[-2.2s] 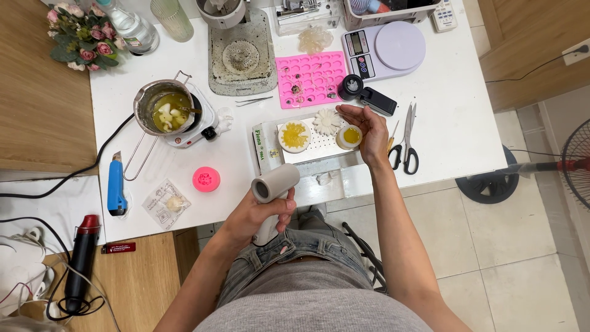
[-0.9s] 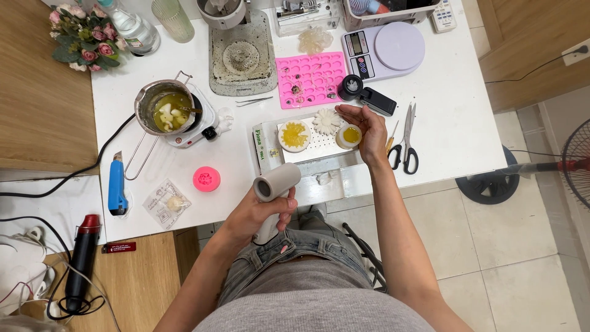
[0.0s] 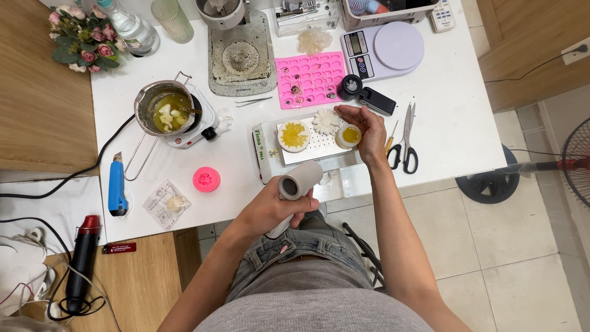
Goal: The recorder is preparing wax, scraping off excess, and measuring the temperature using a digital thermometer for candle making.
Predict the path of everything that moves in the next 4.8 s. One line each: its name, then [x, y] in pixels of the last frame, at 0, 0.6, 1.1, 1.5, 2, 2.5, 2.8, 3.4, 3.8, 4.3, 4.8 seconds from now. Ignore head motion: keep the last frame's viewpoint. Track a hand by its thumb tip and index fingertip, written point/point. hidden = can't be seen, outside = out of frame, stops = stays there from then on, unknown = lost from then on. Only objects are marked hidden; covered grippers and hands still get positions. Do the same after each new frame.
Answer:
white handheld blower: [295, 188] [294, 188] [295, 188] [294, 188] [293, 187] [297, 187] [296, 184] [304, 172] stops
left hand: [316, 203]/[309, 201] [316, 199]/[307, 200] [316, 200]/[308, 200] [316, 200]/[308, 200] [314, 200]/[307, 200] [317, 202]/[309, 201] [317, 198]/[309, 198] [323, 186]/[316, 186] stops

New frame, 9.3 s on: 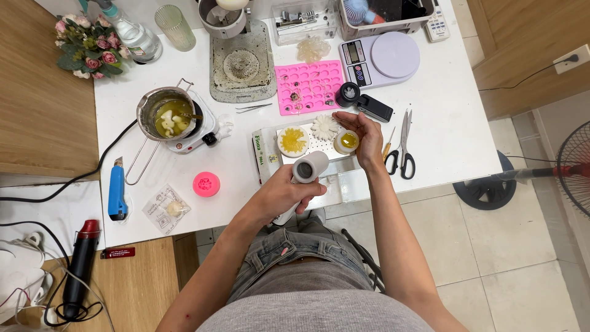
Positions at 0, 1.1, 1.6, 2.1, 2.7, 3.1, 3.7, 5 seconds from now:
white handheld blower: [307, 173] [306, 173] [305, 174] [305, 178] [286, 200] [313, 206] [288, 211] [289, 208]
left hand: [324, 188]/[319, 188] [323, 188]/[318, 189] [323, 188]/[318, 189] [323, 193]/[316, 195] [303, 201]/[299, 190] [233, 258]/[220, 240] [212, 252]/[196, 243] [283, 174]/[279, 130]
right hand: [362, 113]/[339, 113] [363, 112]/[340, 113] [363, 112]/[340, 113] [370, 110]/[347, 108] [287, 243]/[289, 194] [305, 241]/[299, 211] [275, 238]/[279, 208] [272, 234]/[277, 205]

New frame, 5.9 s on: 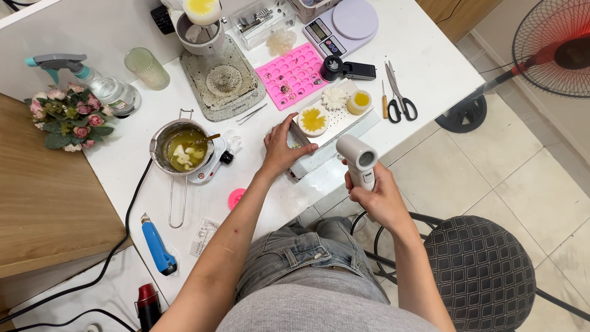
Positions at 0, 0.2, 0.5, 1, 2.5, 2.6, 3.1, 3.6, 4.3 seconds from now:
white handheld blower: [359, 160] [358, 161] [358, 164] [360, 158] [353, 160] [347, 163] [352, 153] [348, 152] [343, 154]
right hand: [352, 195]/[343, 167] [353, 195]/[344, 169] [355, 195]/[346, 169] [357, 191]/[348, 167] [351, 190]/[343, 169] [348, 190]/[343, 172] [350, 185]/[341, 162] [348, 181]/[342, 160] [344, 181]/[335, 158]

